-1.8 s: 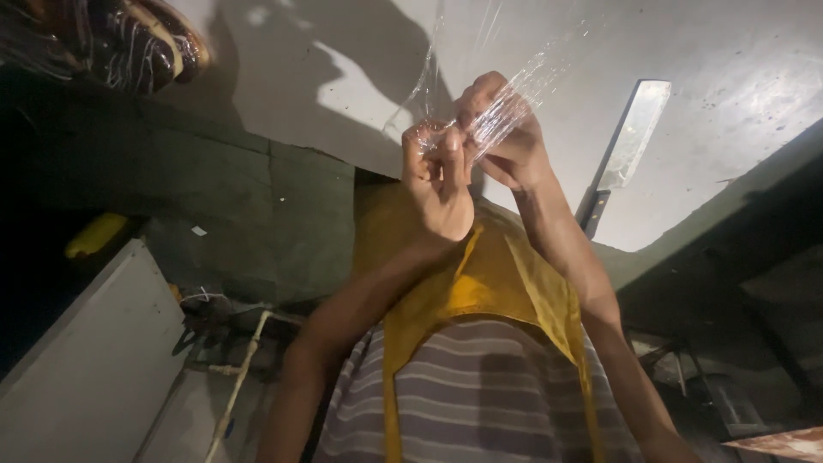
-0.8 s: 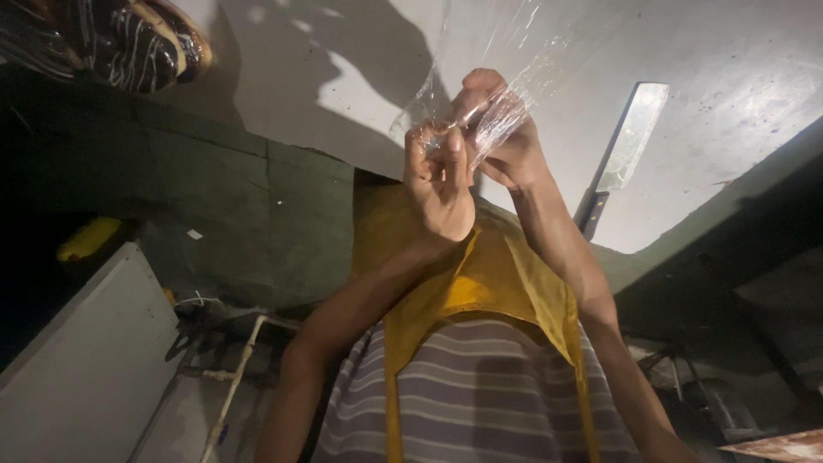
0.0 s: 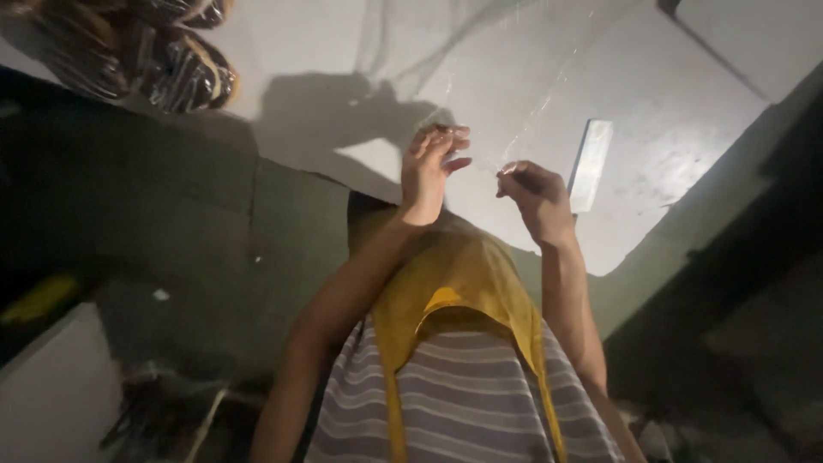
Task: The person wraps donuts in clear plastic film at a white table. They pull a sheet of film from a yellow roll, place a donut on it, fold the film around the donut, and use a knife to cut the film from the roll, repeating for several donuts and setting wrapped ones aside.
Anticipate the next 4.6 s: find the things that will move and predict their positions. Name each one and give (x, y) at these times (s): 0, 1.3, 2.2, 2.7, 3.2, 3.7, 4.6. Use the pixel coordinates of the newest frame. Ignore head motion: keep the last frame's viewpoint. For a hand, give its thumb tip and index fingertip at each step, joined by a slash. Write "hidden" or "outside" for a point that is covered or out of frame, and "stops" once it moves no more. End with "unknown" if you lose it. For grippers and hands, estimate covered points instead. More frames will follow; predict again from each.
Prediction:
clear plastic film sheet: (489, 90) (492, 64) outside outside outside (460, 84) (460, 128)
left hand: (447, 137)/(451, 128) (416, 127)/(408, 124) outside outside (377, 14)/(381, 21) (373, 158)/(374, 162) (389, 187)/(388, 187)
right hand: (503, 180)/(502, 178) (552, 157)/(547, 157) (646, 44)/(643, 58) outside (601, 87)/(584, 105) (520, 191)/(517, 197) (486, 210)/(484, 211)

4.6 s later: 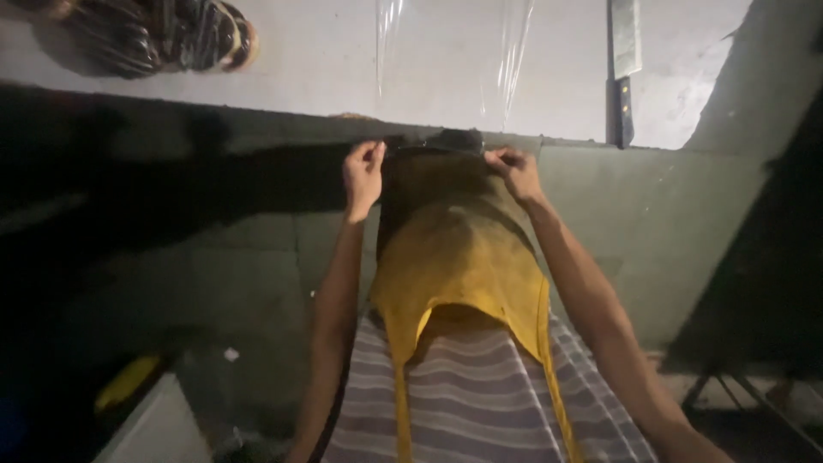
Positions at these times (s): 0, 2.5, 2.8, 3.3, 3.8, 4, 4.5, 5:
chocolate-glazed donut: hidden outside outside (465, 94) (451, 90) (451, 90) (451, 90) (431, 84)
clear plastic film sheet: (447, 71) (443, 52) (449, 64) (458, 96) (455, 73) (453, 79) (452, 66) (440, 38)
left hand: (382, 143)/(383, 145) (373, 183)/(372, 181) (385, 155)/(382, 156) (393, 163)/(393, 164) (389, 166)/(388, 163) (386, 165)/(386, 168) (372, 157)/(373, 161) (377, 163)/(373, 160)
right hand: (489, 156)/(489, 159) outside outside (463, 111)/(464, 71) (492, 173)/(519, 165) (478, 154)/(484, 143) (489, 139)/(496, 163) (438, 67)/(435, 62)

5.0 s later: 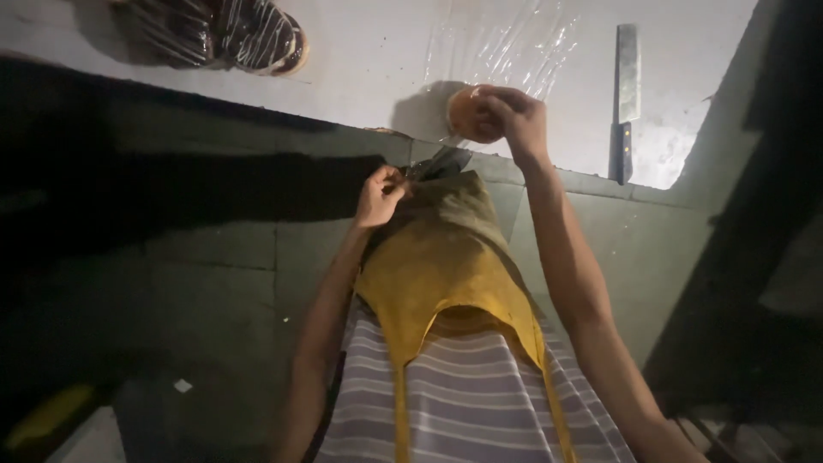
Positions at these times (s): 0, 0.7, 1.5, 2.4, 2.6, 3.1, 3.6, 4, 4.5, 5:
chocolate-glazed donut: (473, 113) (472, 110) (464, 125) (443, 138) (460, 140) (498, 121) (498, 121) (498, 121) (498, 121) (510, 159)
black-handled cleaver knife: (626, 103) (626, 103) (626, 103) (626, 103) (626, 103) (653, 95) (536, 57) (595, 115) (635, 116) (654, 142)
clear plastic film sheet: (489, 71) (485, 73) (484, 73) (479, 71) (482, 62) (512, 56) (506, 87) (486, 109) (489, 121) (496, 154)
left hand: (406, 184)/(402, 181) (406, 188)/(402, 187) (454, 106)/(444, 110) (418, 131)/(416, 126) (420, 134)/(419, 121) (445, 81)/(461, 24) (427, 66)/(444, 55) (426, 102)/(439, 41) (440, 128)/(448, 72) (478, 189)/(514, 161)
right hand: (491, 99)/(486, 94) (494, 128)/(490, 98) (489, 97)/(491, 96) (444, 161)/(459, 108) (449, 174)/(476, 107) (646, 129)/(654, 112) (511, 68)/(507, 61) (618, 144)/(615, 131) (609, 164)/(621, 151) (530, 161)/(527, 169)

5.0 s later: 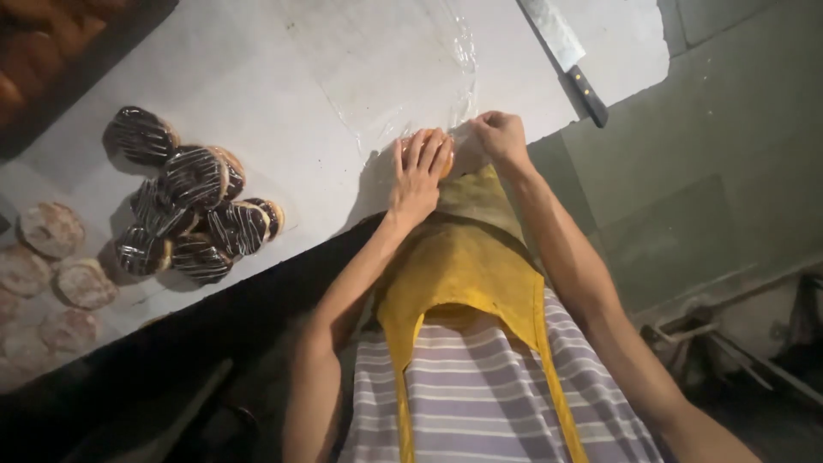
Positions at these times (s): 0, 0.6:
left hand: (431, 180)/(446, 141) (430, 148)/(426, 120)
right hand: (471, 123)/(473, 130) (441, 175)/(423, 142)

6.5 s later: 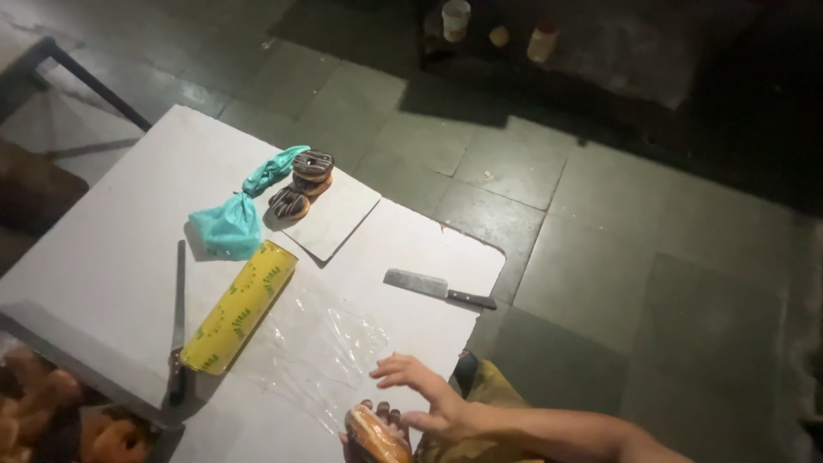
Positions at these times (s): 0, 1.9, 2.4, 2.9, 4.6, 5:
chocolate-glazed donut: hidden hidden (391, 332) hidden (385, 316) (394, 314)
clear plastic film sheet: hidden (385, 273) (391, 310) (396, 284) (385, 316) (394, 314)
right hand: (404, 417)/(383, 385) (407, 259)/(410, 255) (410, 263)/(413, 258) (414, 265)/(417, 260) (436, 215)/(425, 205) (451, 163)/(435, 168)

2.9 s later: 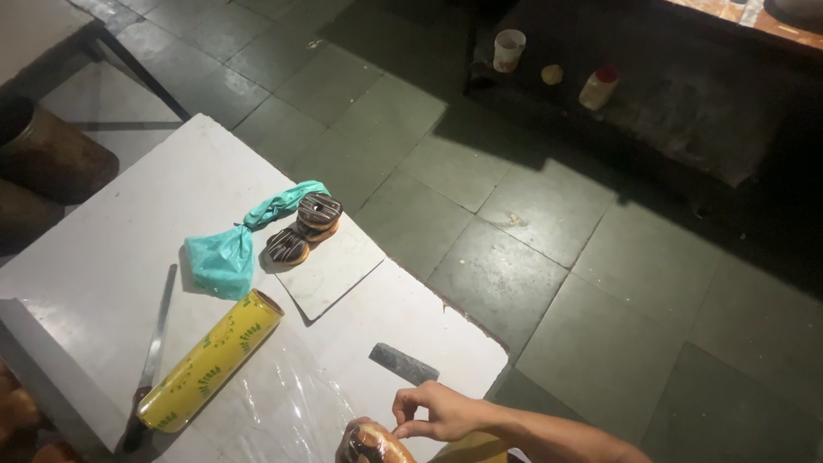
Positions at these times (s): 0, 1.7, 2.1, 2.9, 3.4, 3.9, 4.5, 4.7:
chocolate-glazed donut: hidden outside (371, 451) outside outside outside outside outside
clear plastic film sheet: (375, 444) outside (371, 451) outside outside outside outside outside
right hand: (399, 437)/(404, 424) (435, 397)/(426, 370) (468, 297)/(449, 294) (526, 296)/(462, 305) (436, 404)/(390, 432) (329, 450)/outside (388, 399)/(384, 391) (425, 373)/(427, 358)

